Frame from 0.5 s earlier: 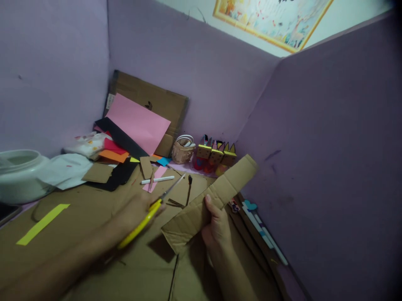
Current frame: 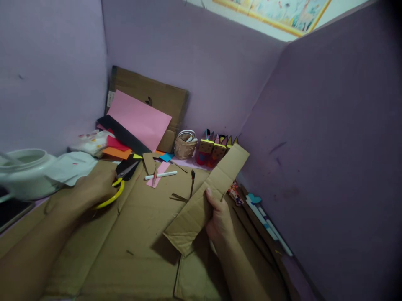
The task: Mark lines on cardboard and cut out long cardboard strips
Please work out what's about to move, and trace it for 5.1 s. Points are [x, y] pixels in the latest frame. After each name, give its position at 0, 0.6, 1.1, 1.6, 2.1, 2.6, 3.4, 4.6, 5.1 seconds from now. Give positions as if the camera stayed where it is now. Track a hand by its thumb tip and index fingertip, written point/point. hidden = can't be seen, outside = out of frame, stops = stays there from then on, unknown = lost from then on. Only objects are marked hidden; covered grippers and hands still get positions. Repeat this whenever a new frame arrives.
long cardboard strip: [205, 201] [251, 232] [221, 214] [189, 193] [159, 172] [132, 141] [202, 209] [222, 207] [223, 205]
long cardboard strip: [193, 263] [193, 263] [205, 205] [180, 177] [150, 144] [103, 98] [225, 202] hidden hidden
thin cardboard scrap: [179, 198] [179, 198] [179, 198] [179, 198] [179, 198] [159, 203] hidden hidden hidden
left hand: [119, 188]/[117, 183] [193, 210]/[177, 223] [190, 199]/[181, 204] unknown
right hand: [206, 188]/[206, 183] [245, 211]/[238, 210] [224, 201]/[212, 199] unknown

